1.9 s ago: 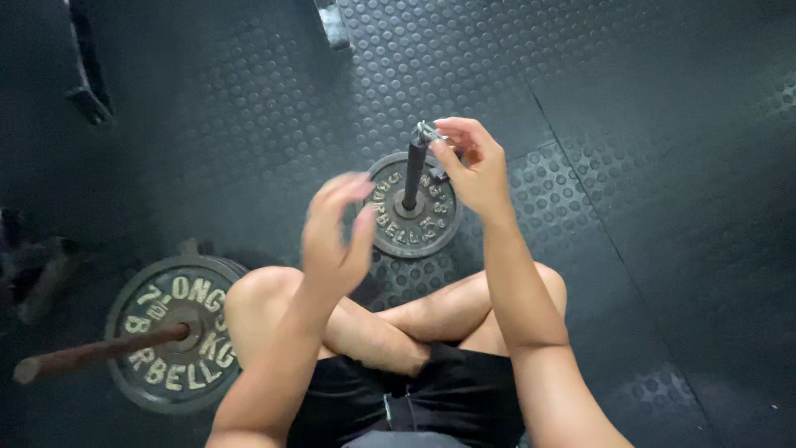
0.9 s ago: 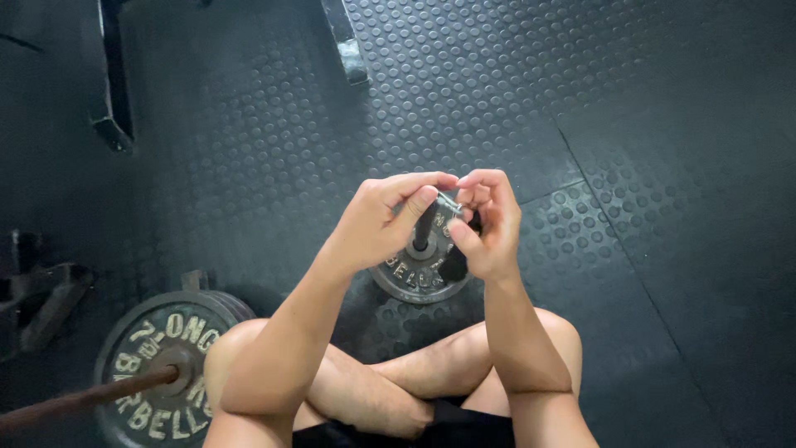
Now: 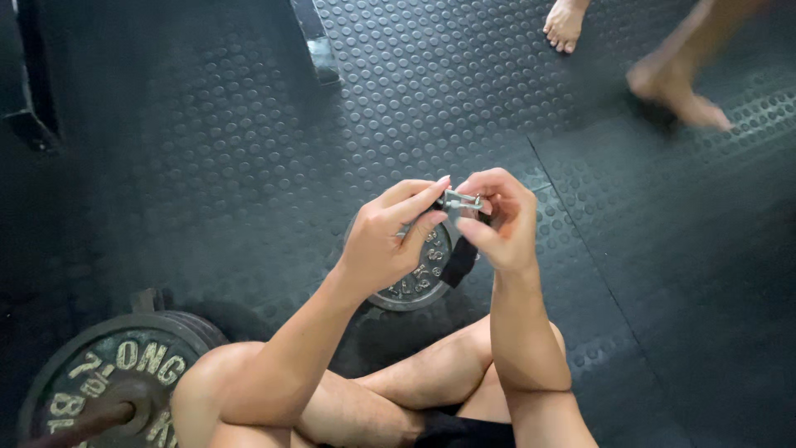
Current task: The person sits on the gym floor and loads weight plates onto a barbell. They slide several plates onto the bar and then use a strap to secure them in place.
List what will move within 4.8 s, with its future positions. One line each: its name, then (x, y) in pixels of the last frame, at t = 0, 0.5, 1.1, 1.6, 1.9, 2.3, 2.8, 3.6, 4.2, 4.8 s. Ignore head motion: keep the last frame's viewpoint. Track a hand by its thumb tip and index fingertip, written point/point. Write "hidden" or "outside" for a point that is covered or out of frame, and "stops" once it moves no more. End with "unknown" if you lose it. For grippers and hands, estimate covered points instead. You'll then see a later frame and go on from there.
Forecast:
black strap with metal carabiner: (465, 246) (458, 246) (452, 250) (450, 233) (448, 232) (448, 231) (450, 234) (452, 234) (450, 232) (478, 231)
right hand: (446, 221)/(462, 202) (447, 219)/(460, 209) (447, 225)/(457, 212) (446, 228)/(460, 208) (443, 228)/(455, 212) (444, 231)/(456, 216) (441, 237)/(452, 213) (447, 238)/(459, 213) (445, 228)/(456, 219) (466, 222)/(453, 209)

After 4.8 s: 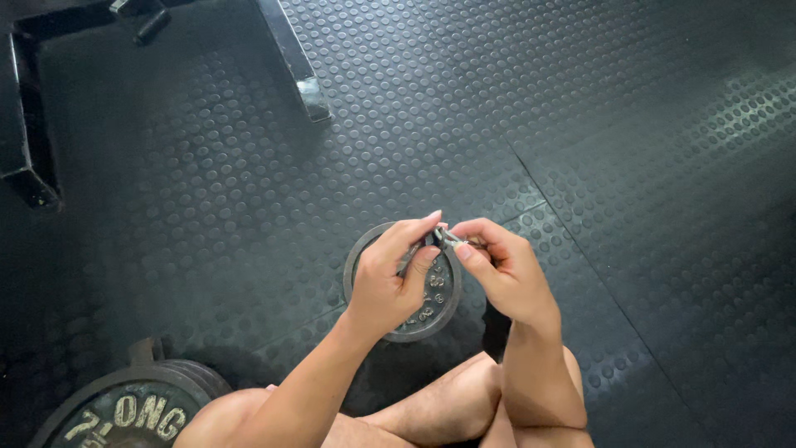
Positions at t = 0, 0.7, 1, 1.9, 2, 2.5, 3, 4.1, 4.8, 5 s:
black strap with metal carabiner: (479, 259) (467, 233) (444, 234) (553, 267) (545, 275) stops
5 kg iron weight plate: (402, 283) (402, 283) (402, 283) (402, 283) (402, 283) (407, 285) (407, 282) (436, 235) outside outside
left hand: (436, 253)/(440, 221) (433, 251)/(437, 222) (414, 239)/(417, 219) (416, 287)/(373, 258) (388, 291)/(351, 294) (370, 302)/(367, 328) (367, 302)/(363, 327) (329, 246)/(336, 252) outside outside
right hand: (465, 253)/(451, 240) (460, 243)/(459, 230) (435, 239)/(435, 221) (524, 270)/(554, 265) (487, 272)/(504, 271) (451, 279)/(466, 279) (450, 271)/(466, 279) (534, 235)/(516, 208) outside/(603, 447) outside

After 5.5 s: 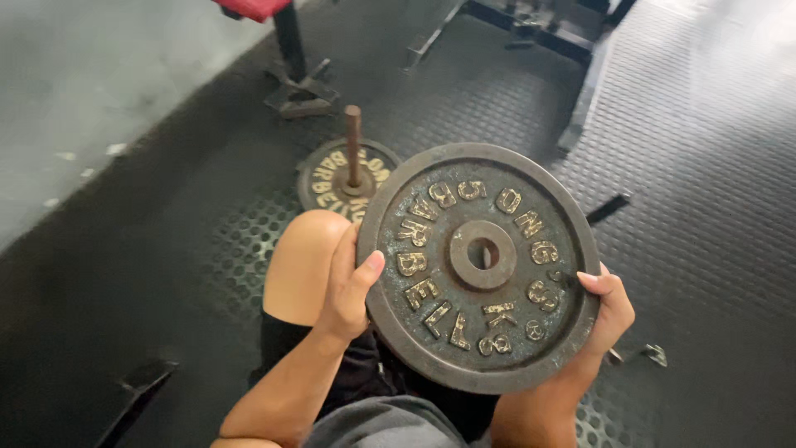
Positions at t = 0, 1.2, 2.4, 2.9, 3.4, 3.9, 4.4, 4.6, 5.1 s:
5 kg iron weight plate: (480, 261) (348, 105) (355, 137) (356, 150) (355, 162) (352, 177) stops
left hand: (380, 262)/(389, 243) (297, 104)/(297, 100) (311, 142)/(308, 143) (318, 163)/(316, 164) (318, 152)/(316, 161) (314, 168)/(300, 182) (322, 195)/(304, 204) (312, 174)/(301, 180) (342, 203)/(314, 187)
right hand: (587, 284)/(569, 292) (408, 133)/(405, 121) (406, 144)/(405, 142) (402, 154)/(401, 148) (392, 189)/(395, 192) (392, 196)/(395, 187) (395, 169)/(400, 158) (388, 190)/(401, 182) (394, 184)/(401, 171)

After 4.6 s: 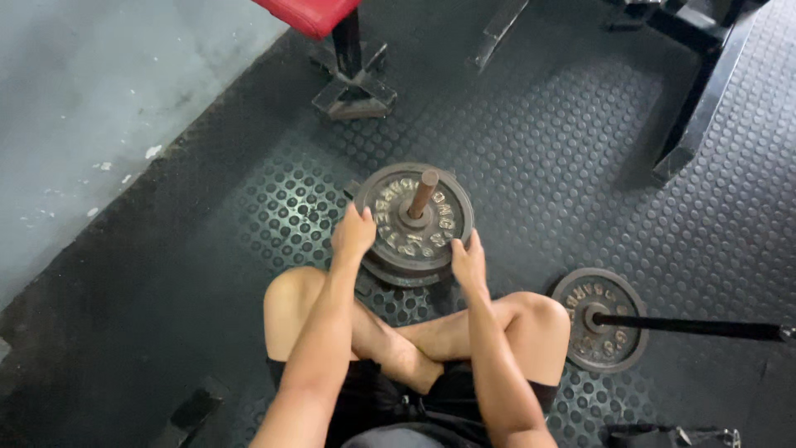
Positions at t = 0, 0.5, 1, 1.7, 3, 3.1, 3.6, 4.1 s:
left hand: (368, 218)/(353, 218) (402, 261)/(371, 239) (438, 284)/(433, 276) (440, 287)/(431, 282) (532, 369)/(562, 372) (538, 364)/(559, 363) (560, 323)/(534, 320) (563, 311)/(538, 317)
right hand: (455, 247)/(469, 232) (462, 236)/(470, 216) (462, 233)/(467, 212) (460, 234)/(473, 238) outside outside (650, 345)/(648, 358) (652, 336)/(649, 355)

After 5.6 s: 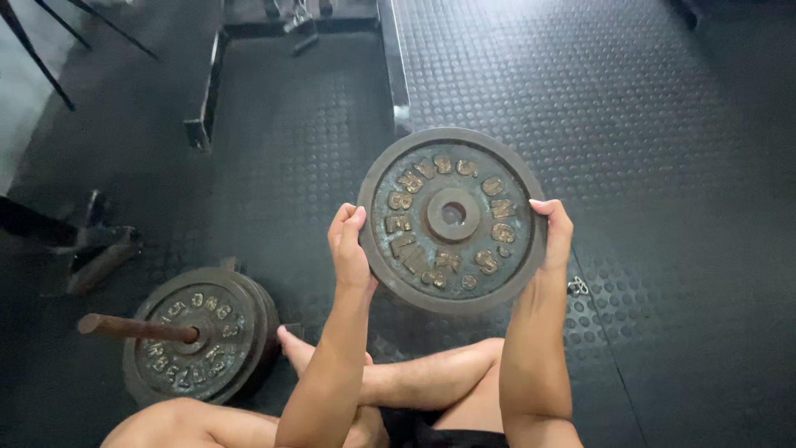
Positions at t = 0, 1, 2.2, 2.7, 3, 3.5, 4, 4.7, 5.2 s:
5 kg iron weight plate, rusty lettering: (453, 218) (134, 425) (134, 317) (134, 324) (163, 320) (181, 323) (173, 331) stops
left hand: (364, 219)/(364, 234) outside (46, 338)/(62, 336) (55, 384)/(57, 368) (79, 336)/(78, 318) (129, 351)/(118, 347) (134, 378)/(126, 377) (217, 384)/(202, 361) (216, 381)/(207, 371)
right hand: (530, 208)/(516, 206) (219, 374)/(214, 369) (184, 294)/(190, 296) (163, 276)/(171, 258) (231, 308)/(241, 284) (232, 299)/(232, 278) (204, 298)/(204, 273) (238, 310)/(257, 286) (237, 303)/(248, 282)

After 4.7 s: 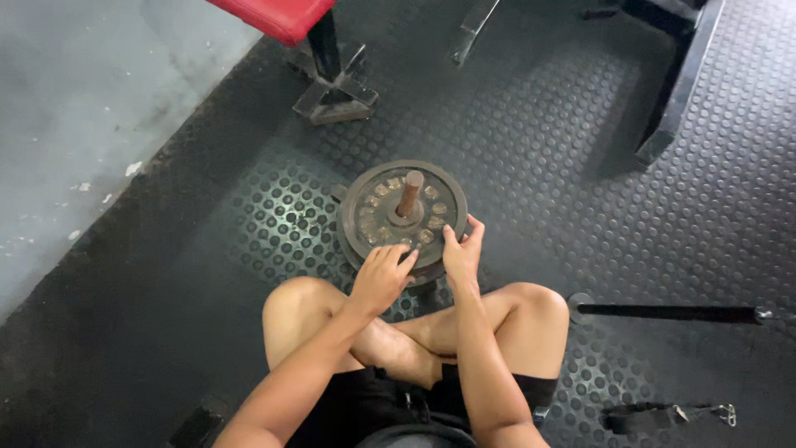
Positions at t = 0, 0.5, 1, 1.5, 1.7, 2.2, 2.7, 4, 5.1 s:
black strap with metal carabiner: (668, 417) (668, 417) (668, 417) (668, 417) (668, 417) (674, 421) (620, 427) outside (682, 436)
left hand: (413, 281)/(418, 257) (428, 284)/(420, 269) (416, 288)/(411, 286) (413, 287)/(414, 274) (409, 284)/(410, 271) (399, 287)/(388, 259) (570, 371)/(578, 371) outside (729, 423)/(730, 421)
right hand: (450, 233)/(471, 223) (452, 227)/(468, 215) (450, 235)/(463, 226) (463, 260)/(471, 250) (550, 307)/(546, 302) (641, 417)/(653, 442) (593, 442)/outside outside (699, 431)/(697, 418)

